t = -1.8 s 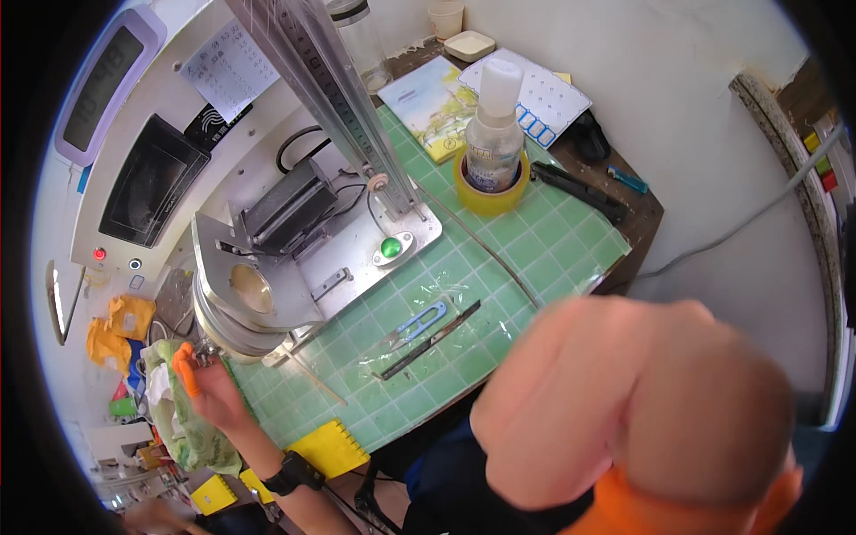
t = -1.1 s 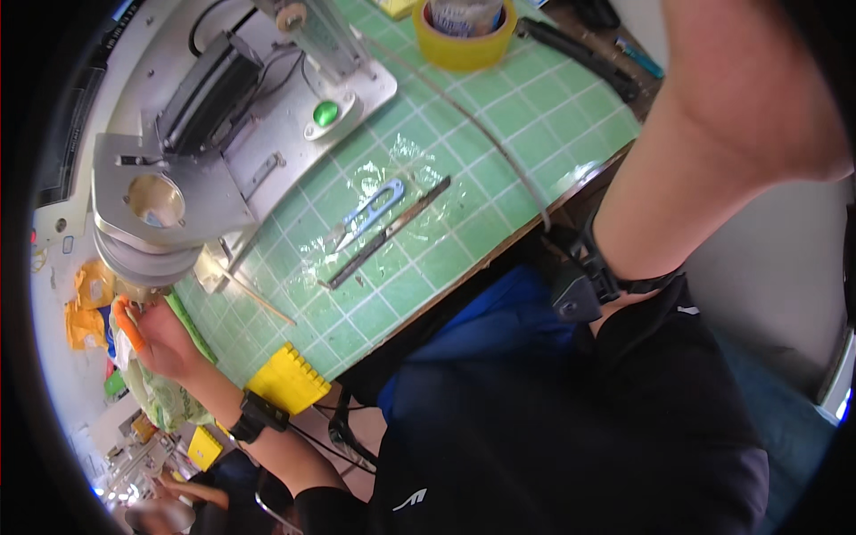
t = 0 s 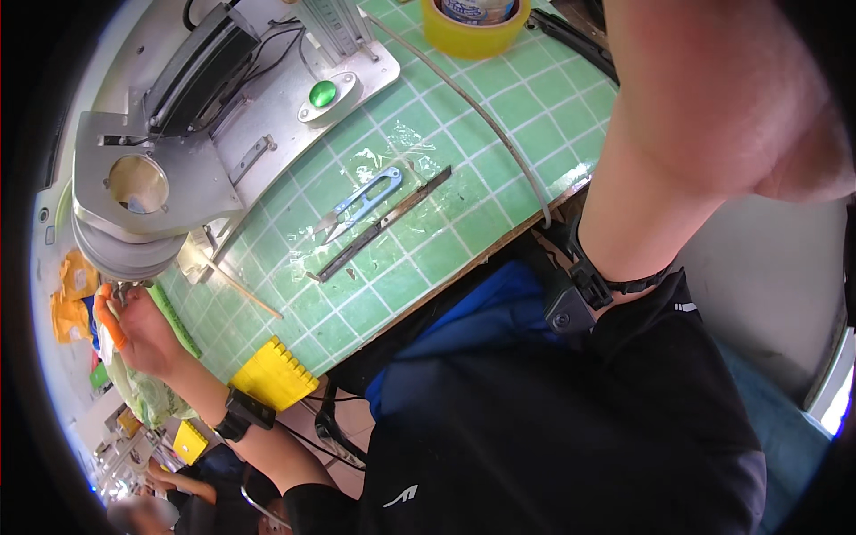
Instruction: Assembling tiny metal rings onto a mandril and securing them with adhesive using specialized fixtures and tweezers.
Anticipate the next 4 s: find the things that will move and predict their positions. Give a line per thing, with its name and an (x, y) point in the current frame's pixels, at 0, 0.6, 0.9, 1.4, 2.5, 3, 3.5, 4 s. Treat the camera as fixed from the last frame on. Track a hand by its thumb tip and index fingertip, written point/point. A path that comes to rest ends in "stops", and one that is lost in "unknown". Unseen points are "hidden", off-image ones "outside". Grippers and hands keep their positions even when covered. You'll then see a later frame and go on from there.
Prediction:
left hand: (105, 322)/(100, 297) (106, 321)/(101, 299) (105, 325)/(100, 301) (112, 324)/(105, 300) (115, 328)/(106, 301) (113, 325)/(105, 301) (123, 347)/(114, 321) (121, 282)/(115, 274)

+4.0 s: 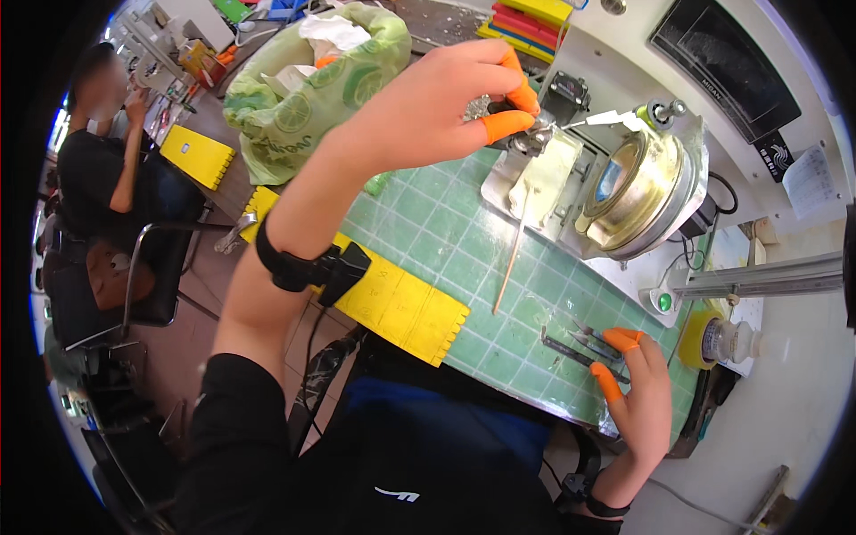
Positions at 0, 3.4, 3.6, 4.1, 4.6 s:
blue thread snips: (598, 345) (608, 331) (616, 341) (604, 335) (597, 331)
left hand: (519, 114)/(525, 104) (557, 103)/(571, 106) (300, 22)/outside (381, 129)/(404, 121) (475, 151)/(490, 117)
right hand: (601, 370)/(614, 339) (602, 342)/(586, 338) (597, 345)/(602, 332) (601, 342)/(605, 319) (607, 330)/(615, 288)

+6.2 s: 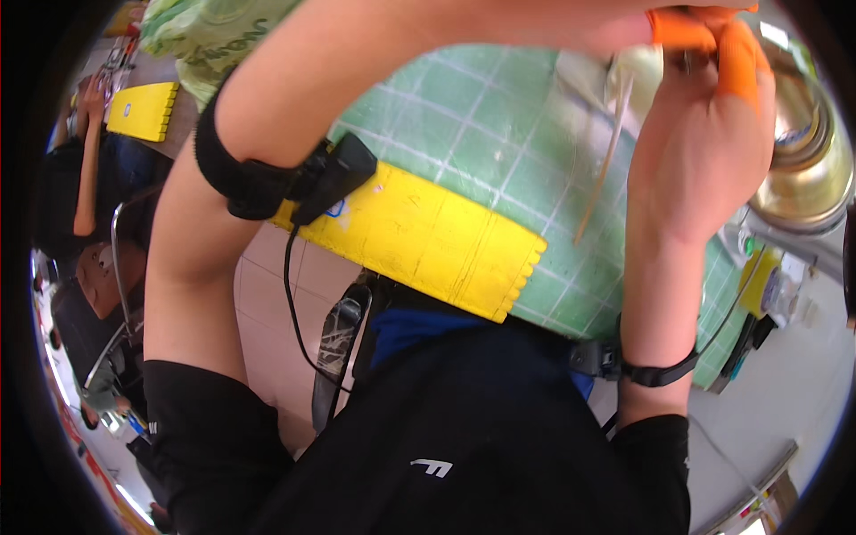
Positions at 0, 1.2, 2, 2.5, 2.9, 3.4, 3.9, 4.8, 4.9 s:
left hand: outside (749, 96)/(737, 75) (720, 82)/(725, 56) (718, 93)/(730, 68) (748, 93)/(752, 63) (743, 97)/(749, 66) (675, 64)/(683, 43) (652, 20)/outside (658, 15)/(653, 1)
right hand: (712, 33)/(698, 6) (740, 190)/(700, 155) (823, 343)/(830, 328) unknown

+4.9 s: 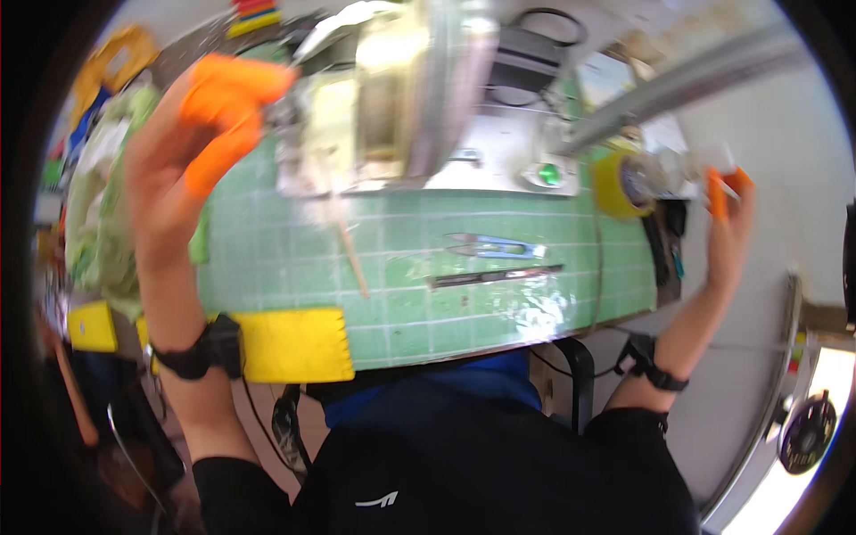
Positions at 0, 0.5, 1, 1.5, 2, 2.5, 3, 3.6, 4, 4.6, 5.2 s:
black metal tweezers: (498, 276) (488, 284) (502, 307) (704, 107) (433, 50) (377, 74) (351, 92) (392, 104) (504, 278) stops
tiny metal wire loop with thread: hidden hidden (314, 114) (312, 120) (306, 125) (284, 129) (287, 128) (304, 129) hidden hidden hidden
left hand: (256, 130)/(248, 125) (284, 132)/(272, 120) (292, 131)/(276, 122) (293, 133)/(272, 123) (288, 134)/(277, 116) (271, 139)/(265, 122) (272, 140)/(266, 121) (293, 153)/(275, 134) (281, 141)/(266, 131) (350, 124)/(351, 116) (113, 453)/(101, 428)
right hand: (725, 185)/(724, 179) (526, 293)/(533, 276) (534, 313)/(528, 295) (809, 210)/(719, 75) (442, 36)/outside (378, 74)/(424, 16) (346, 106)/(387, 45) (378, 116)/(397, 56) (525, 292)/(531, 274) (637, 124)/(655, 112) (626, 203)/(643, 179)

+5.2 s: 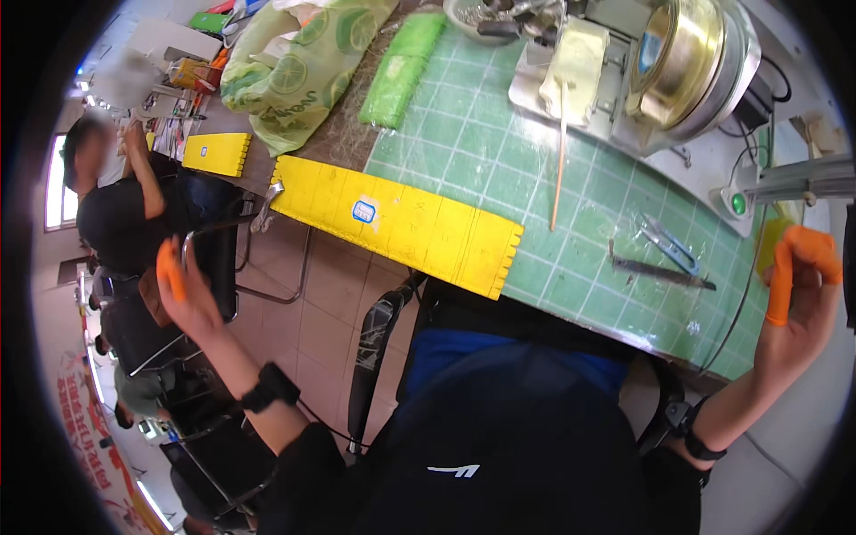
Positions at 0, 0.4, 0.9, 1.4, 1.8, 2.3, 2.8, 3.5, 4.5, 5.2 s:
tiny metal wire loop with thread: hidden hidden (607, 490) (604, 439) (616, 466) (628, 479) (633, 488) (643, 481) (679, 487) hidden
left hand: (165, 272)/(166, 246) (155, 391)/(141, 386) (558, 495)/(554, 497) (582, 484)/(587, 466) (403, 140)/(398, 85) (425, 125)/(413, 96) (376, 129)/(381, 108) (456, 477)/(453, 429) (486, 534)/outside (539, 480)/(573, 450)
right hand: (781, 261)/(801, 244) (690, 350)/(724, 287) outside/(659, 432) (586, 457)/(640, 448) (584, 480)/(643, 452) (603, 505)/(658, 461) (598, 511)/(664, 474) (625, 480)/(667, 471) (657, 499)/(690, 477) (654, 509)/(655, 493)

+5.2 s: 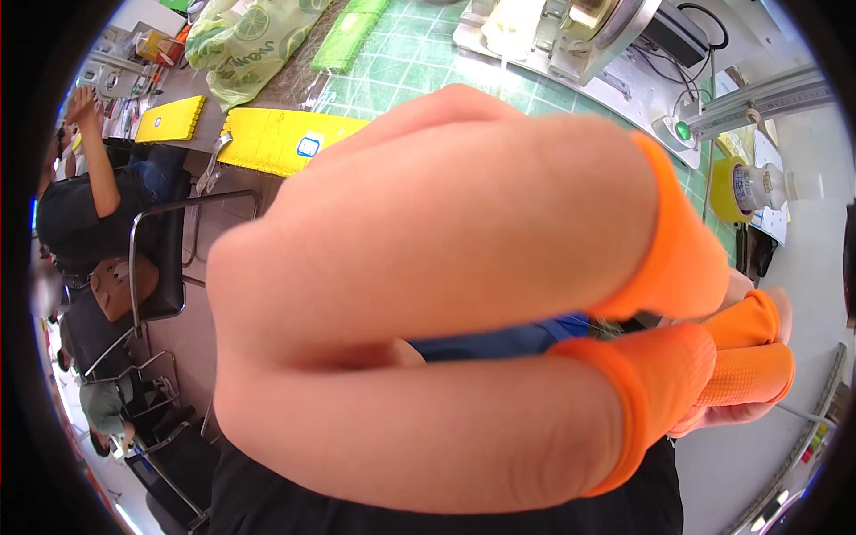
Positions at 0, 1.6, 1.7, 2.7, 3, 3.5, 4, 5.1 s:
left hand: (522, 366)/(560, 281) (576, 364)/(605, 328) (558, 367)/(596, 342) (549, 403)/(585, 366) (545, 420)/(576, 392) (550, 418)/(579, 393) (543, 419)/(577, 389) (545, 394)/(572, 360)
right hand: (669, 422)/(666, 396) (600, 433)/(629, 407) (598, 437)/(626, 411) (599, 439)/(640, 408) (586, 425)/(638, 396) (582, 435)/(631, 399) (612, 439)/(636, 407) (611, 435)/(641, 382)

